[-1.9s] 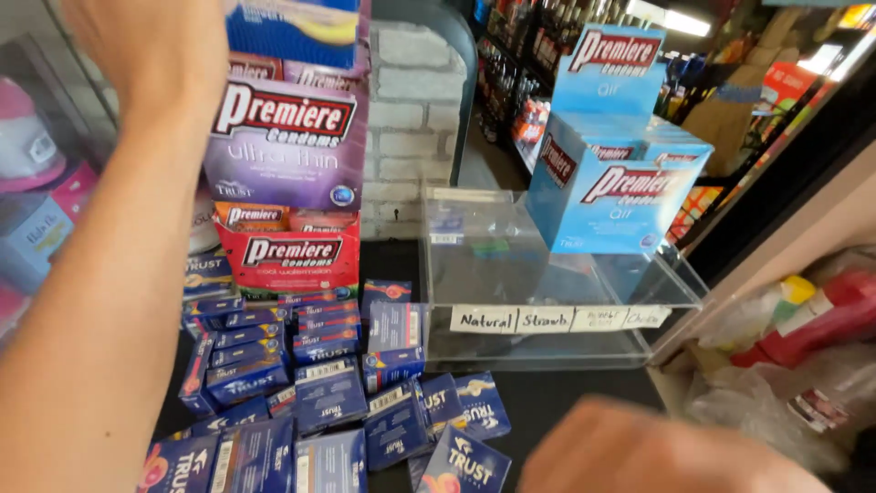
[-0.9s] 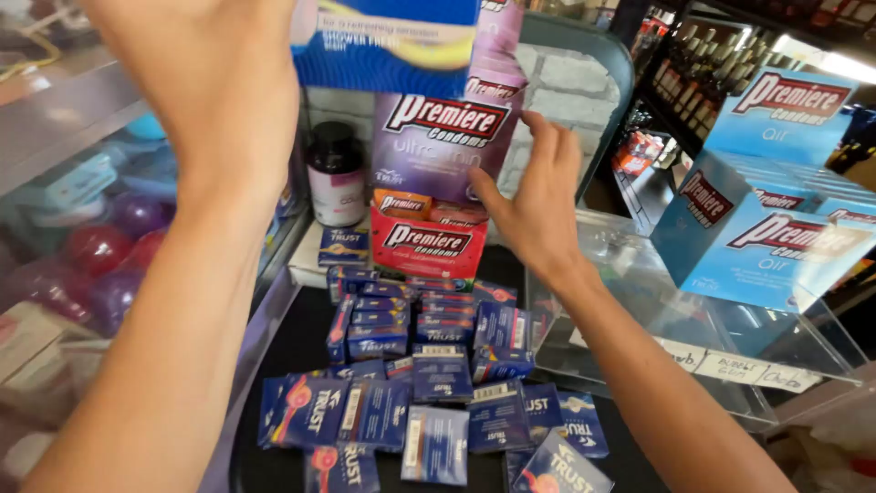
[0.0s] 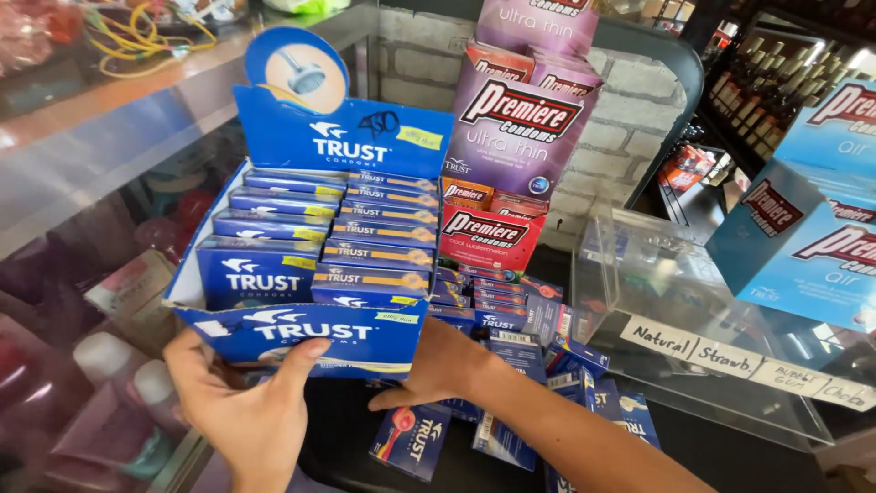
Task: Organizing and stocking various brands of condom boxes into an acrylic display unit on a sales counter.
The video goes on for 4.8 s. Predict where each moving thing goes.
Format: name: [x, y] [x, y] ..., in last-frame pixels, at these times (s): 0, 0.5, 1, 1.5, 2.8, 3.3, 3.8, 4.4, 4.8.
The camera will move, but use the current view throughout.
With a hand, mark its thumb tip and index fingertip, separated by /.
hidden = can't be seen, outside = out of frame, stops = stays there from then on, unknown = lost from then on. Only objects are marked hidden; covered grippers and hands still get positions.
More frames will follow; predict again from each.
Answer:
dark blue Trust display box: [318, 267] [361, 293] [349, 336] [340, 369] hidden hidden [334, 329] [394, 281] [396, 282]
blue Trust packs with pink swirl: [372, 370] [372, 370] [372, 370] [372, 370] [372, 370] [372, 370] [372, 370] [372, 370] [398, 378]
left hand: [320, 338]/[231, 319] [353, 382]/[251, 360] unknown
right hand: [376, 407]/[350, 349] [408, 325]/[389, 285] [386, 334]/[375, 287] [413, 358]/[382, 303] [407, 274]/[402, 251] [382, 304]/[378, 265] [413, 281]/[411, 241] [491, 340]/[485, 285] [428, 393]/[430, 349]

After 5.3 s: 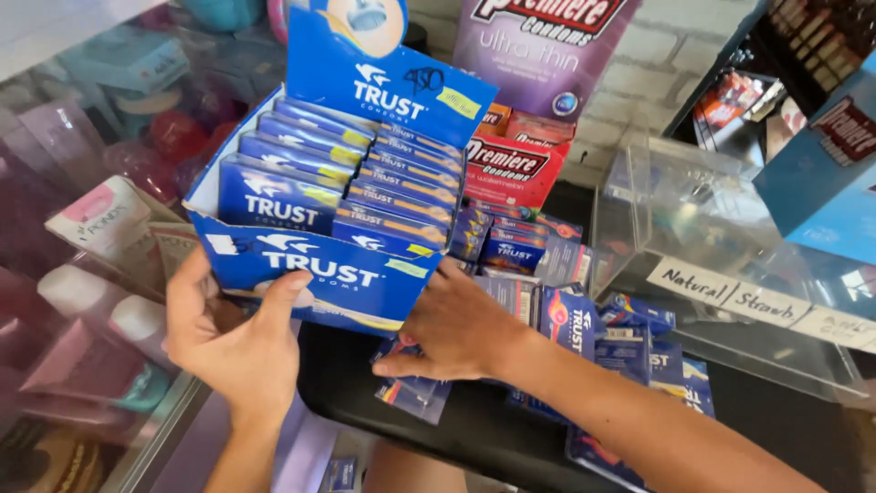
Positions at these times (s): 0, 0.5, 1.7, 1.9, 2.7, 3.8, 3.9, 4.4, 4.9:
dark blue Trust display box: [335, 205] [390, 250] [396, 262] stops
light blue Premiere Air display box: [824, 164] [824, 164] [824, 164] [824, 164] [848, 192] [822, 190] [843, 174] [575, 108] [397, 118]
blue Trust packs with pink swirl: [452, 333] [459, 344] [493, 310] stops
left hand: [302, 274]/[233, 244] [344, 296]/[280, 263] outside/[818, 215] outside/[840, 139] outside/[811, 158] outside/[874, 139] outside [558, 143]/[494, 18] [293, 171]/[238, 125]
right hand: [385, 380]/[409, 342] [453, 361]/[449, 318] outside outside outside outside outside [694, 255]/[725, 189] [410, 232]/[467, 143]

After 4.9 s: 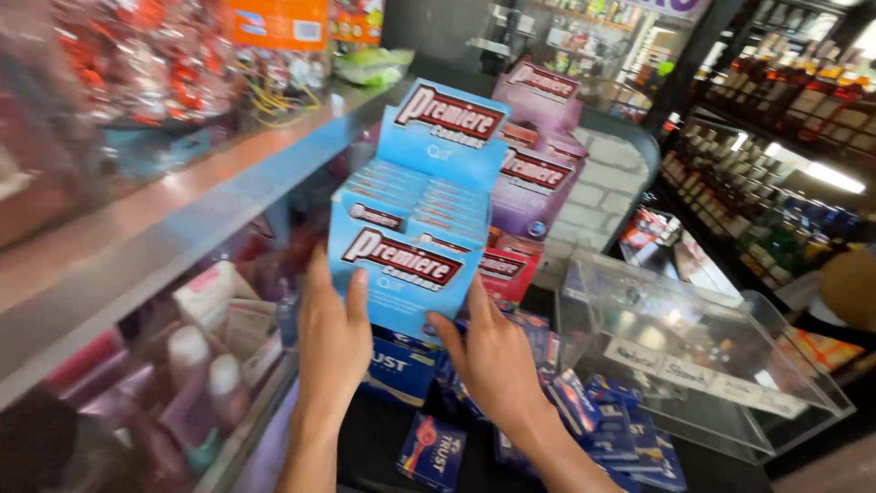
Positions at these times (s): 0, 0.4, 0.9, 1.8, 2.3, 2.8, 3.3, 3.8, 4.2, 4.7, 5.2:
light blue Premiere Air display box: [411, 240] [409, 270] stops
small stack of blue Trust packs with yellow graphic: [682, 466] [682, 466] [682, 466] [745, 479] [740, 489] [735, 492] outside outside outside [736, 464] [759, 484]
left hand: [364, 272]/[330, 242] [510, 404]/[503, 378] outside/[703, 435] [719, 482]/[706, 454] [710, 486]/[711, 455] [704, 482]/[734, 465] [706, 473]/[740, 464] [709, 471]/[738, 463] [718, 480]/[747, 463] [700, 447]/[690, 427] outside/[658, 482]
right hand: [436, 318]/[476, 261] [608, 412]/[610, 376] outside/[730, 456] outside/[781, 487] outside outside outside/[761, 482] outside/[771, 477] outside/[763, 470] outside/[714, 453] outside/[718, 459]

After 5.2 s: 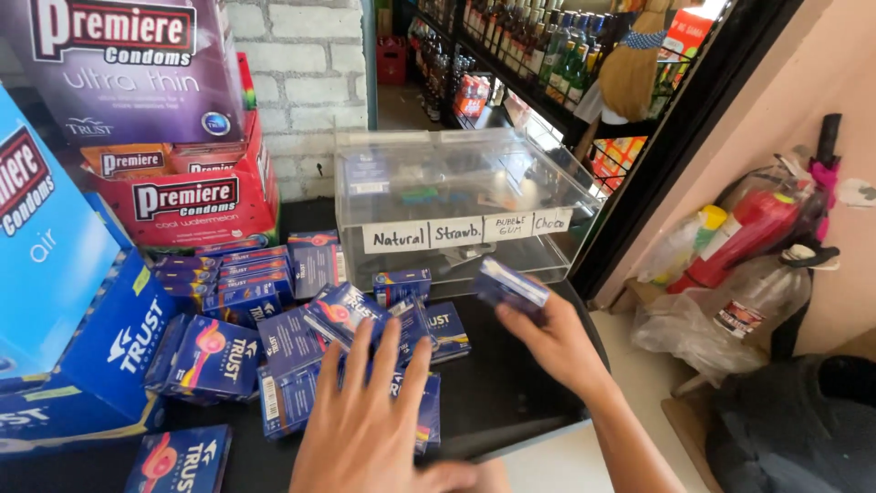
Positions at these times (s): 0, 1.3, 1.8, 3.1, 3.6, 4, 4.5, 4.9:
small stack of blue Trust packs with yellow graphic: [512, 286] [509, 307] [251, 190] hidden [169, 273] [169, 273] hidden hidden
handful of blue Trust packs: [422, 408] [452, 402] [233, 279] hidden [233, 314] stops
small bundle of blue Trust packs with pink edges: [402, 285] [402, 285] hidden [391, 299] [404, 306] [392, 298] [191, 221] [194, 236]
left hand: [464, 456]/[426, 335] [483, 444]/[440, 349] [270, 313]/[192, 240] [302, 295]/[185, 238] [371, 359]/[365, 289] [377, 352]/[334, 289] [169, 322]/[99, 258] [167, 348]/[108, 287]
right hand: [495, 313]/[487, 280] [486, 331]/[480, 319] [256, 228]/[248, 222] [366, 355]/[389, 294] [395, 353]/[407, 273] [386, 332]/[399, 261] [218, 261]/[133, 215] [204, 325]/[147, 261]

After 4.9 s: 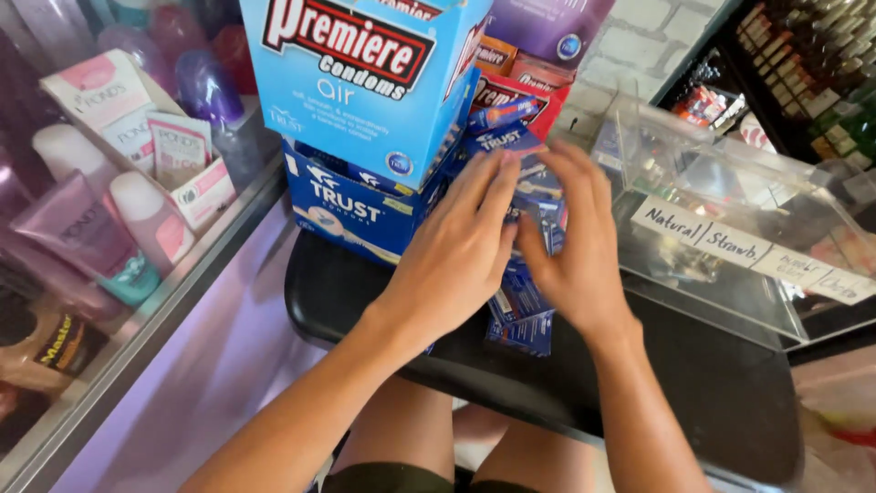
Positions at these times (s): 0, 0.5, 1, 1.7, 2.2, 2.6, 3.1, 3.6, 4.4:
clear acrylic display unit with flavor labels: [732, 219] [732, 219] [732, 219] [792, 280] [794, 340] [810, 343] [811, 334] [811, 344] [805, 336]
left hand: [504, 229]/[507, 161] [645, 299]/[657, 263] [662, 392]/[638, 334] [697, 386]/[697, 358] [692, 403]/[703, 358] [641, 346]/[684, 334] [641, 347]/[676, 332] [754, 469]/[743, 417] [592, 400]/[577, 364]
right hand: [526, 225]/[543, 155] [668, 279]/[680, 258] [668, 313]/[696, 255] [717, 362]/[718, 317] [713, 429]/[712, 397] [694, 426]/[716, 396] [707, 427]/[724, 397] [738, 445]/[735, 406] [711, 425]/[724, 388]

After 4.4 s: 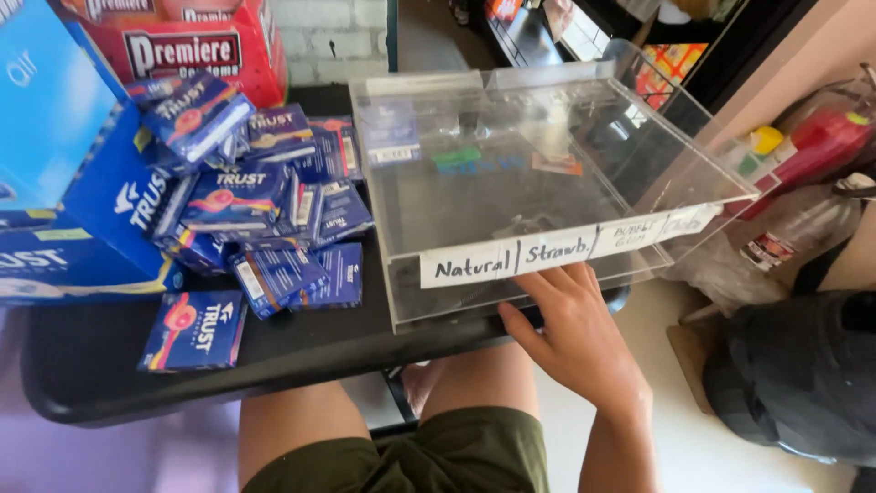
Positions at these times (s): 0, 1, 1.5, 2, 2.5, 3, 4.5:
clear acrylic display unit with flavor labels: [547, 192] [545, 195] [537, 202] [540, 232] [549, 220] [550, 236] [539, 247]
small blue Trust pack with pink graphic: [194, 330] [194, 330] [194, 330] [194, 330] [194, 330] [194, 330] [205, 371]
left hand: [369, 358]/[333, 332] [239, 355]/[217, 333] [231, 302]/[204, 271] [214, 435]/[184, 401] [420, 340]/[358, 285] [396, 334]/[365, 281] [206, 443]/[129, 376]
right hand: [505, 314]/[505, 274] [495, 318]/[503, 271] [503, 323]/[513, 268] [489, 353]/[494, 309] [432, 327]/[425, 306] [422, 331]/[423, 324] outside

